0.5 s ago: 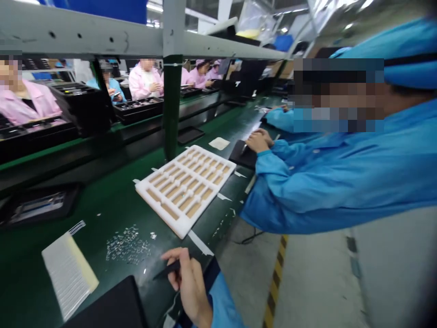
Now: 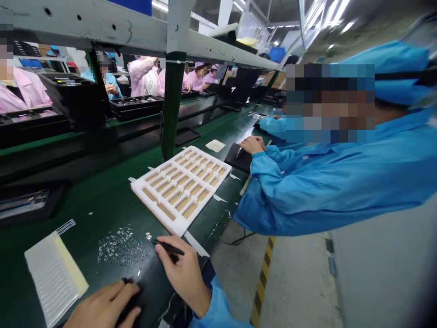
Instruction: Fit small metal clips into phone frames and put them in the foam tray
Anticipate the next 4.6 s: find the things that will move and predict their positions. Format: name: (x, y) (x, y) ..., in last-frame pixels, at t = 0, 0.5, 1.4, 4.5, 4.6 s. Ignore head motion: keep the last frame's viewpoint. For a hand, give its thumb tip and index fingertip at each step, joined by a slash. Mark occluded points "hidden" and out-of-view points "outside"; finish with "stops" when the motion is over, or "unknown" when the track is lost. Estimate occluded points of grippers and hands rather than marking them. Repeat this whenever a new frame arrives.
black tweezers: (169, 247) (162, 269) (161, 264) (169, 241) (169, 245)
right hand: (159, 245)/(156, 240) (151, 271)/(145, 269) (149, 266)/(142, 266) (157, 240)/(155, 240) (154, 244)/(155, 246)

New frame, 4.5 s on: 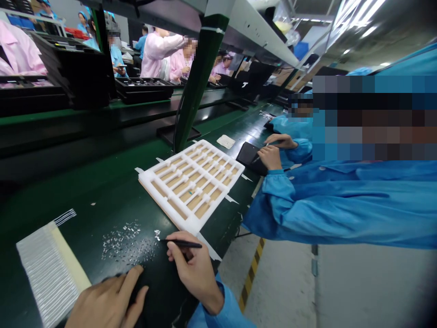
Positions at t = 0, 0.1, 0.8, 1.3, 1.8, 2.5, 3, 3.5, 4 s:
black tweezers: (182, 243) (182, 247) (173, 251) (177, 243) (179, 251) (177, 244) (176, 239) (177, 238) (177, 247)
left hand: (142, 289)/(143, 270) (141, 289)/(145, 264) (139, 285)/(149, 265) (141, 284)/(150, 266) (140, 285)/(149, 262) (133, 283)/(152, 261) (130, 283)/(150, 260) (128, 284)/(150, 261) (137, 282)/(148, 263)
right hand: (168, 241)/(165, 241) (166, 246)/(164, 247) (155, 258)/(157, 260) (165, 241)/(163, 239) (160, 254)/(161, 257) (160, 245)/(161, 247) (165, 239)/(161, 235) (164, 238)/(162, 236) (163, 250)/(161, 249)

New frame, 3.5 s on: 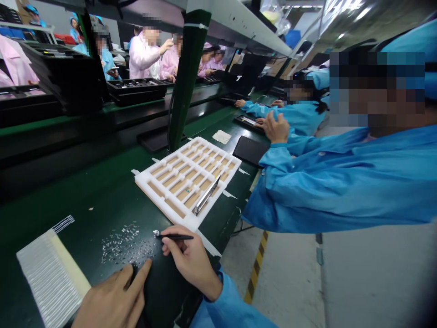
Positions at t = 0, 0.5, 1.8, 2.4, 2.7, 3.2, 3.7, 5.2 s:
black tweezers: (175, 237) (176, 246) (180, 249) (182, 245) (177, 239) stops
left hand: (129, 285)/(150, 262) (136, 284)/(148, 264) (130, 285)/(153, 260) (129, 284)/(154, 260) (129, 285)/(156, 259) (130, 284)/(155, 259) (130, 282)/(155, 258) (139, 278)/(158, 255)
right hand: (162, 238)/(160, 236) (162, 250)/(161, 249) (162, 252)/(165, 257) (166, 243)/(166, 242) (166, 239)/(163, 235) (166, 240)/(161, 237) (166, 240)/(161, 238) (167, 237)/(161, 234)

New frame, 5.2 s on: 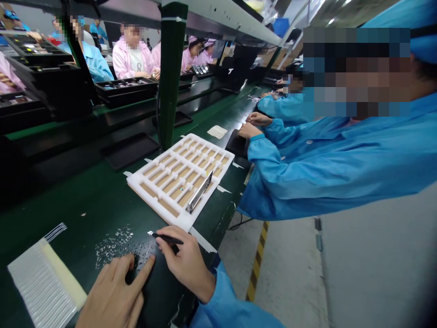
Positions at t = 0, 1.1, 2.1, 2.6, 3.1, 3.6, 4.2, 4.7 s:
black tweezers: (168, 239) (173, 250) (167, 237) (166, 239) (177, 243) (177, 245) (176, 246) (178, 249)
left hand: (133, 281)/(152, 257) (138, 283)/(147, 260) stops
right hand: (160, 238)/(154, 236) (154, 255)/(157, 257) (157, 238)/(151, 236) (158, 240)/(150, 239) (165, 244)/(161, 242) (166, 246)/(161, 245) (163, 250)/(159, 250) (169, 248)/(162, 248)

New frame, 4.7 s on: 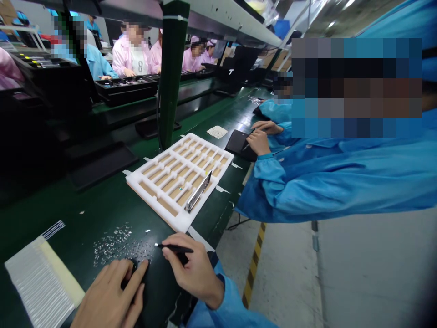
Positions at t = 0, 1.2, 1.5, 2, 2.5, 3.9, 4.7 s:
black tweezers: (175, 248) (173, 245) (174, 248) (173, 242) (175, 244) (164, 236) (159, 234)
left hand: (139, 283)/(148, 263) (142, 277)/(153, 253) (141, 278)/(151, 253) (141, 271)/(153, 248) (142, 268)/(153, 245) (132, 263)/(140, 251) (130, 259)/(136, 239)
right hand: (166, 247)/(160, 247) (162, 246)/(158, 244) (164, 249)/(159, 248) (163, 245)/(158, 244) (166, 245)/(160, 243) (155, 237)/(149, 233) (148, 236)/(145, 236)

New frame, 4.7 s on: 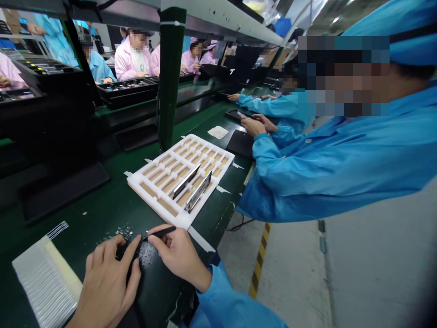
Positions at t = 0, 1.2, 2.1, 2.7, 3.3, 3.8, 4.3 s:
black tweezers: (160, 233) (159, 237) (165, 234) (162, 236) (162, 228) (175, 239) (181, 241)
left hand: (132, 258)/(138, 238) (131, 258)/(137, 237) (132, 257)/(140, 236) (131, 257)/(139, 235) (134, 256)/(142, 234) (131, 256)/(141, 233) (201, 196)/(195, 182)
right hand: (150, 236)/(146, 235) (150, 237)/(143, 236) (157, 233)/(152, 230) (154, 236)/(148, 233) (151, 230)/(148, 231) (165, 237)/(160, 234) (169, 240)/(165, 235)

